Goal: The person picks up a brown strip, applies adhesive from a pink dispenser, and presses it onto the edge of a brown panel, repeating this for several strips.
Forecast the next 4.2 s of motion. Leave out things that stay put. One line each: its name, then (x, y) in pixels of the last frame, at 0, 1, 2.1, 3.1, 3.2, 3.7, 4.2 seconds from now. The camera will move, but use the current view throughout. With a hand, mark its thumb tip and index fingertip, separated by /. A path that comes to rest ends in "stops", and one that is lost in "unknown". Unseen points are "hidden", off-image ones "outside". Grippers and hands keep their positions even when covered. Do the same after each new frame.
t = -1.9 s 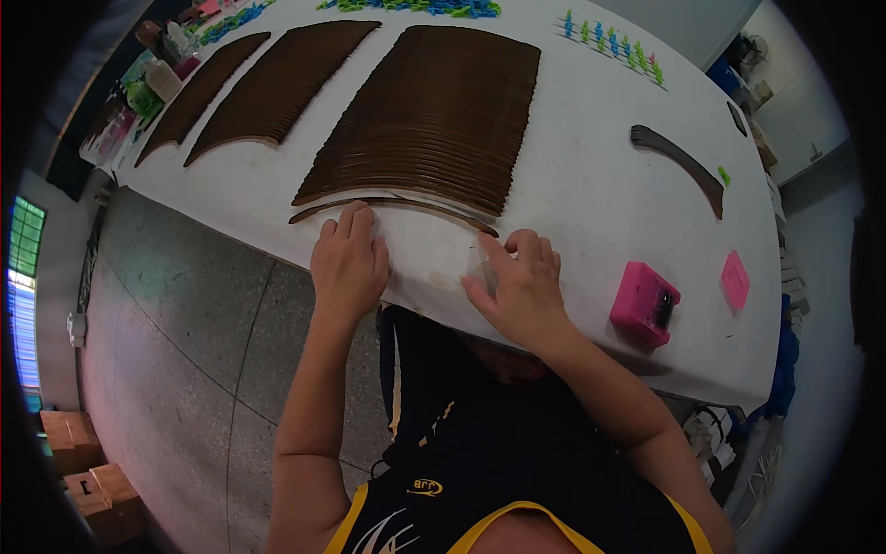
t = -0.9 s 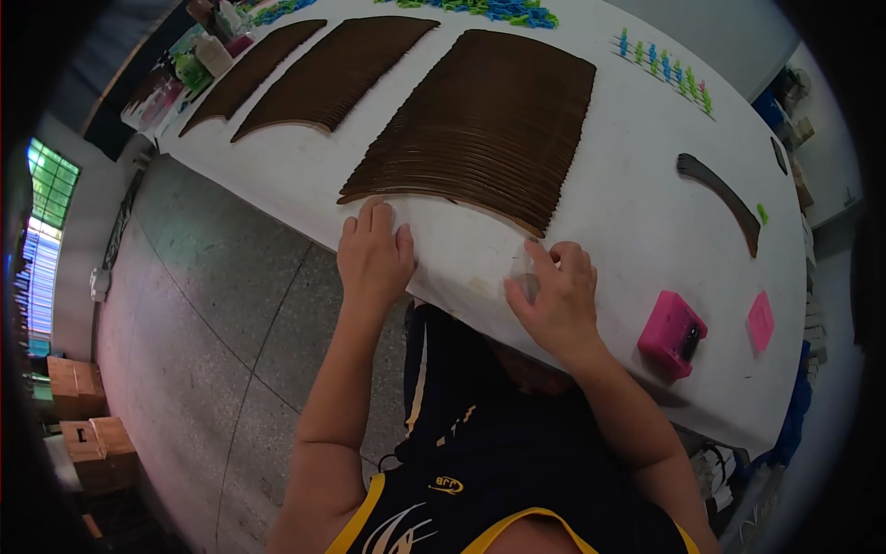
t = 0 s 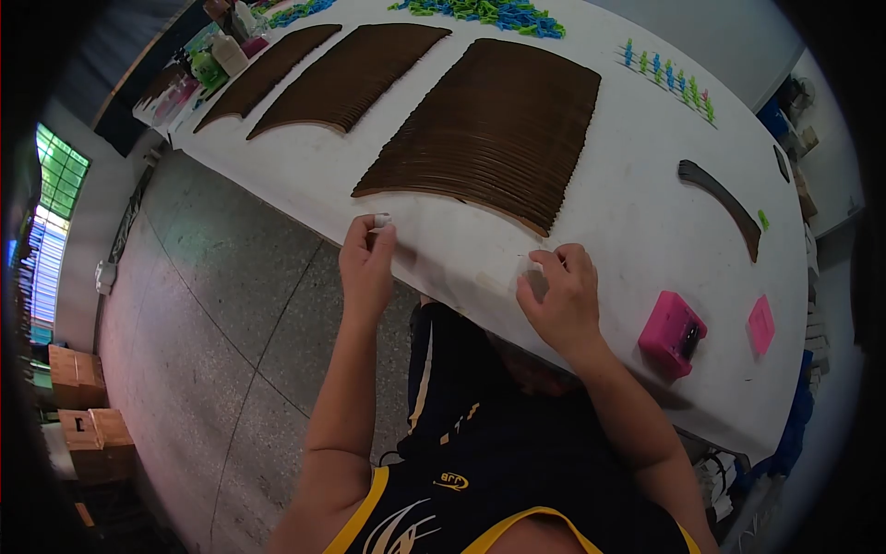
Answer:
left hand: (391, 228)/(384, 220) (608, 313)/(604, 307) (599, 347)/(597, 325) (593, 332)/(589, 318) (593, 332)/(590, 318) (528, 327)/(527, 321) (353, 220)/(328, 197)
right hand: (526, 282)/(536, 259) (732, 362)/(733, 357) (725, 356)/(727, 357) (724, 357)/(729, 355) (726, 358)/(732, 354) (606, 300)/(617, 278) (567, 270)/(577, 251)

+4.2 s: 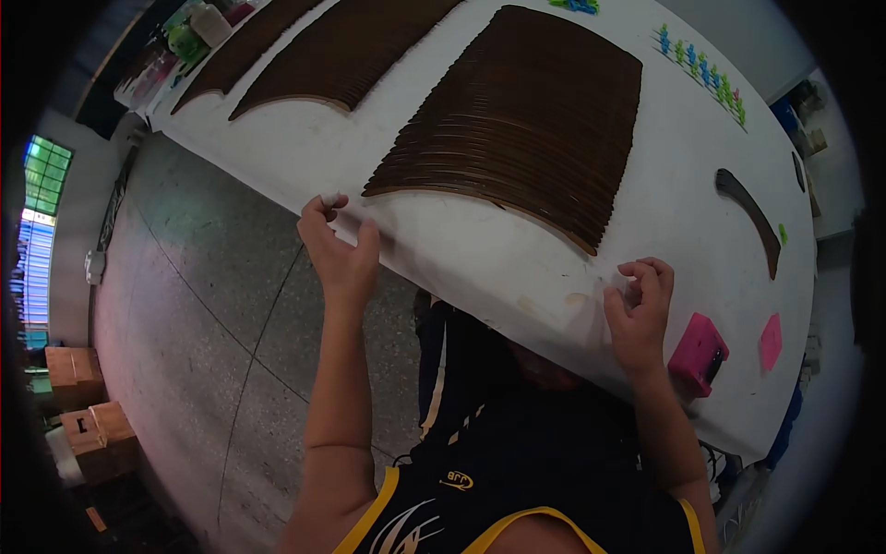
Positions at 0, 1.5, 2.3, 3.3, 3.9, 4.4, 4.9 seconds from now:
left hand: (366, 224)/(333, 196) (359, 210)/(337, 181) (363, 212)/(338, 182) (373, 217)/(343, 189) (378, 218)/(348, 192) (377, 216)/(347, 192) (368, 206)/(335, 186)
right hand: (610, 292)/(623, 273) (588, 271)/(600, 263) (586, 268)/(597, 261) (591, 273)/(610, 265) (597, 278)/(616, 266) (596, 277)/(617, 266) (587, 273)/(606, 264)

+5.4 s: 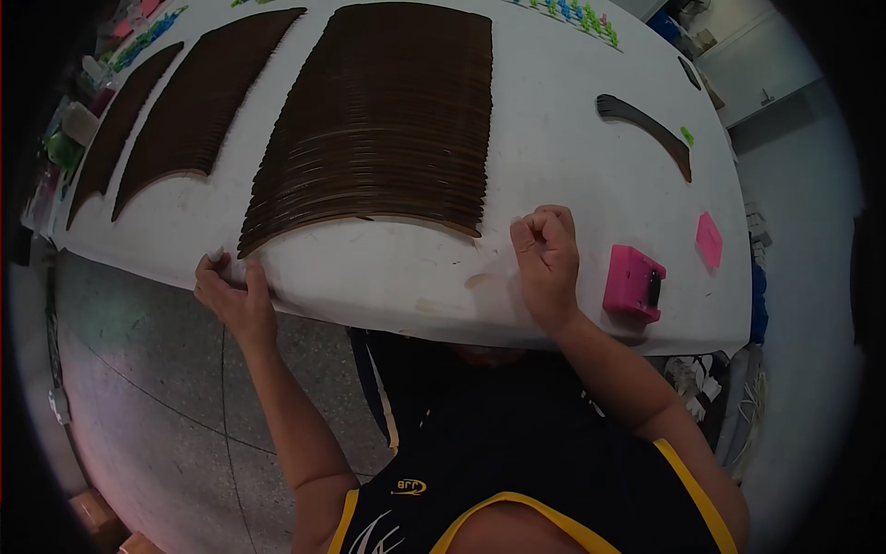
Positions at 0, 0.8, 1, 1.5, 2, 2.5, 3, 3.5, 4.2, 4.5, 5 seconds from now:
curved brown strip: (356, 216) (356, 216) (356, 214) (356, 217) (384, 247) (448, 250) (486, 285) (576, 239) (661, 257) (683, 272) (707, 304)
left hand: (251, 264)/(216, 252) (251, 262)/(218, 253) (251, 263)/(217, 252) (255, 265)/(218, 254) (378, 310)/(383, 281) (413, 265)/(417, 249) (501, 312)/(480, 296) (678, 287)/(677, 257) (704, 267)/(712, 239) (689, 253)/(698, 228) (664, 311)/(690, 293)
right hand: (510, 227)/(518, 234) (476, 248)/(485, 235) (475, 247)/(483, 237) (482, 251)/(486, 242) (526, 284)/(534, 276) (584, 328)/(594, 319) (623, 355)/(632, 345) (735, 335)/(722, 323) (714, 353)/(706, 348) (727, 351)/(719, 347) (734, 349)/(728, 346)

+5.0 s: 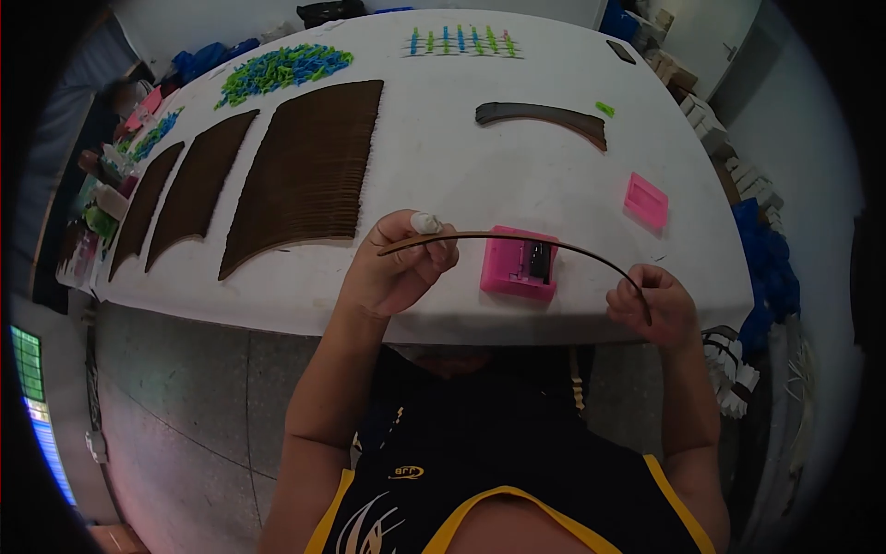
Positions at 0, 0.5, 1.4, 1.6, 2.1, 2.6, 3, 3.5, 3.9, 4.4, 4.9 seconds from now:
curved brown strip: (533, 240) (552, 289) (589, 284) (597, 266) (600, 269) (597, 268) (617, 266) (654, 254) (617, 264) (563, 279) (479, 300)
left hand: (412, 248)/(426, 223) (438, 280)/(460, 272) (498, 268)/(505, 256) (520, 249)/(527, 238) (526, 248)/(533, 240) (524, 248)/(531, 240) (539, 251)/(547, 242) (578, 257)/(578, 242) (545, 261)/(547, 249) (470, 267)/(475, 249) (358, 294)/(362, 282)
right hand: (648, 293)/(639, 292) (666, 299)/(659, 297) (675, 302)/(673, 297) (680, 290)/(679, 285) (671, 295)/(668, 290) (668, 292)/(666, 286) (689, 284)/(686, 278) (727, 250)/(725, 244) (701, 262)/(700, 256) (675, 285)/(673, 279) (627, 319)/(626, 315)

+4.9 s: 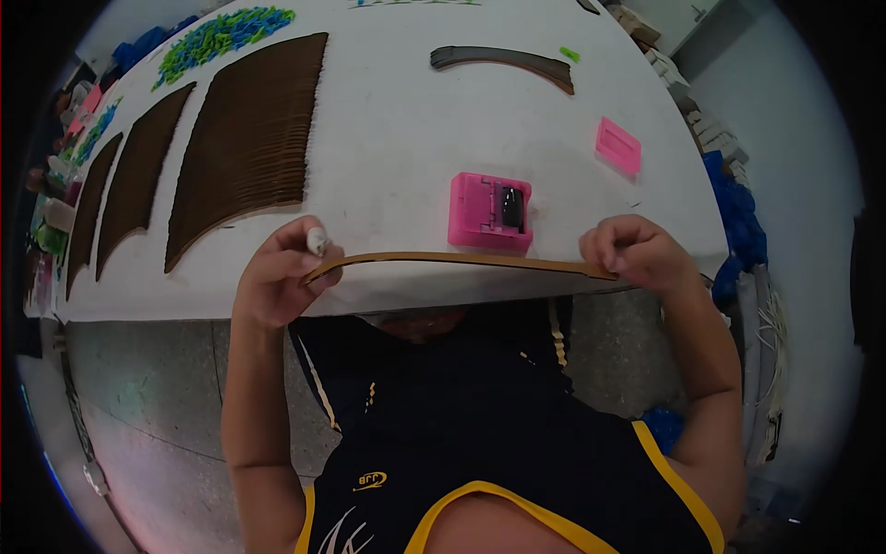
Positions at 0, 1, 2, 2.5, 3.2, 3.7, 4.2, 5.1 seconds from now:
curved brown strip: (454, 258) (254, 243) (221, 238) (228, 235) (226, 231) stops
left hand: (311, 266)/(314, 251) (184, 314)/(183, 307) (209, 275)/(215, 263) (211, 274)/(203, 264) (214, 264)/(205, 252) (215, 261)/(206, 248) (193, 282)/(182, 278) (151, 292)/(147, 269)
right hand: (620, 270)/(617, 265) (372, 227)/(370, 209) (286, 233)/(291, 223) (303, 231)/(305, 219) (294, 274)/(295, 225) (293, 266)/(296, 217) (295, 266)/(297, 218) (381, 217)/(374, 208)

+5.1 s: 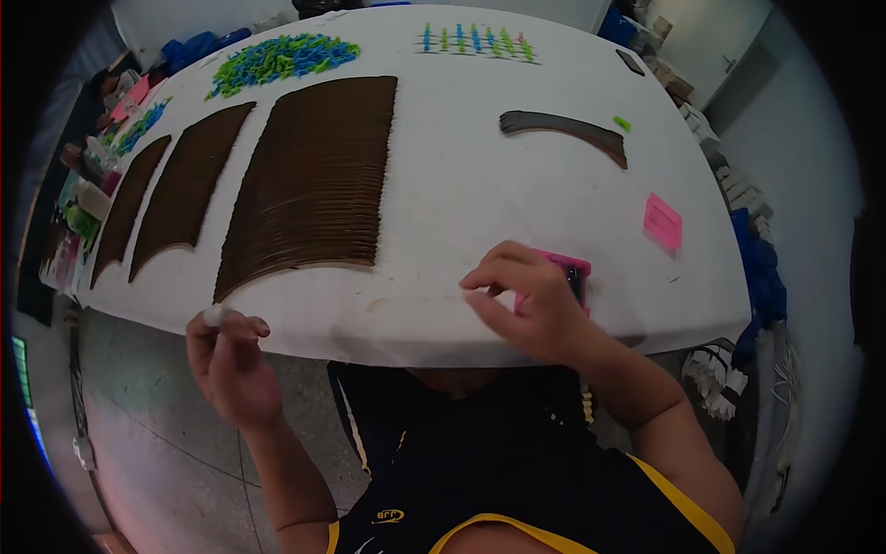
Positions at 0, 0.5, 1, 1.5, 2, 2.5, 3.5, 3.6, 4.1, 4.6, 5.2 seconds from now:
bundle of curved dark gray strips: (568, 126) (568, 126) (559, 124) (563, 125) (588, 162) (596, 192) (568, 239) (573, 242) (573, 244) (576, 235) (566, 235)
left hand: (222, 334)/(218, 309) outside/(279, 415) (406, 549)/(401, 450) outside/(313, 521) outside (473, 276)/(465, 277) (499, 240)/(496, 233) (508, 216)/(510, 204) (523, 199)/(522, 189) (520, 237)/(523, 219) (522, 271)/(522, 252)
right hand: (476, 297)/(469, 287) (615, 191)/(615, 183) (562, 137)/(555, 115) (529, 130)/(507, 116) (595, 205)/(575, 204) (620, 254)/(606, 247) (624, 272)/(613, 250) (619, 268)/(611, 249) (616, 261)/(615, 246) (616, 267)/(619, 252) (620, 257)/(622, 256)

